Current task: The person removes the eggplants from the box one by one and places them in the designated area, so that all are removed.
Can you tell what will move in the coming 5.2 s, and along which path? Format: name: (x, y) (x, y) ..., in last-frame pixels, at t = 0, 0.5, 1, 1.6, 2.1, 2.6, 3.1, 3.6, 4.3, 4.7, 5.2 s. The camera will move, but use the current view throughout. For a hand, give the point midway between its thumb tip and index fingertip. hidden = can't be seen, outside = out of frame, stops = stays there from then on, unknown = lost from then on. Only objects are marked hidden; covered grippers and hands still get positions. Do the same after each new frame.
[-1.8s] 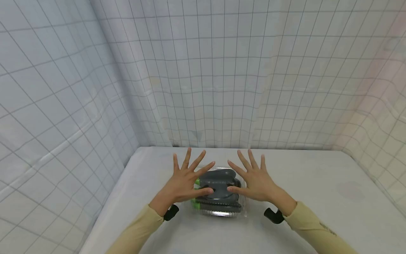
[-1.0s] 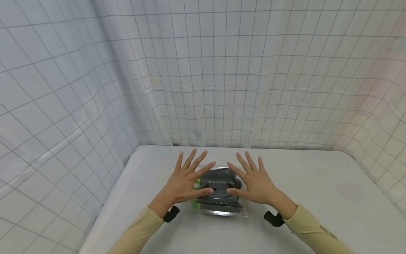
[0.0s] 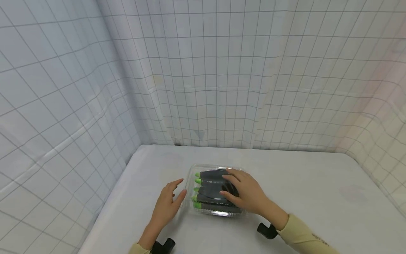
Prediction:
left hand: (179, 184) (176, 191) (177, 201) (177, 199) (176, 198) (175, 199) (175, 200) (176, 199) (176, 200) (178, 203) (179, 205)
right hand: (216, 185) (207, 192) (200, 198) (198, 197) (189, 207) (187, 207) (186, 209) (186, 207) (187, 202) stops

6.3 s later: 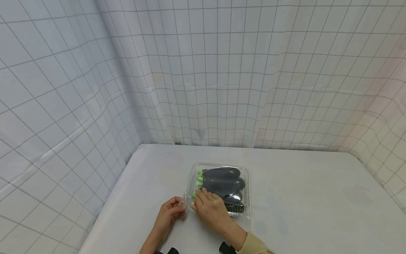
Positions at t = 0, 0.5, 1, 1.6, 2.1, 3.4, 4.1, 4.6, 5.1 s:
left hand: (179, 205) (179, 204) (179, 204) (179, 204) (178, 205) (182, 208) (194, 211) (204, 211) (211, 212)
right hand: (188, 202) (188, 203) (187, 204) (195, 209) (206, 210) (220, 215) stops

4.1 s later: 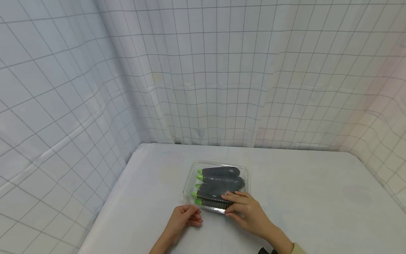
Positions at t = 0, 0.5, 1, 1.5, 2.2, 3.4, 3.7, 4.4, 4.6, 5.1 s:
left hand: (193, 210) (203, 211) (210, 211) (215, 211) stops
right hand: (219, 214) (219, 214) (220, 214) (220, 213) (220, 214) (228, 216) (229, 217) (231, 217) (232, 218) (238, 219)

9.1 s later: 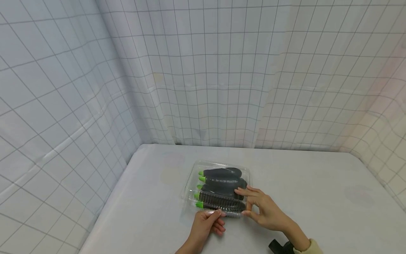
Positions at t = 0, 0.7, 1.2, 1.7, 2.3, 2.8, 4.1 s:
right hand: (239, 214) (239, 215) (240, 220) (239, 217) (239, 213) (239, 213) (235, 182)

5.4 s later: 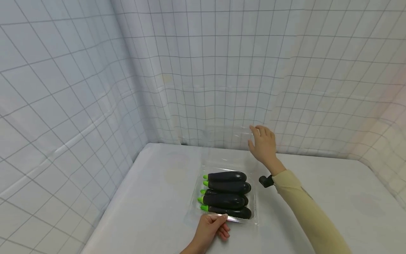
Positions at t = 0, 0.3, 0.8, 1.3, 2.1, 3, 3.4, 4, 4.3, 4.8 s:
left hand: (222, 220) (223, 223) (225, 224) (224, 225) (221, 218) (201, 213) (191, 208) (188, 207) (189, 208) (189, 210)
right hand: (244, 133) (242, 136) (240, 150) (238, 154) (233, 150) (218, 174) (215, 179) (212, 191) (211, 195) (213, 203)

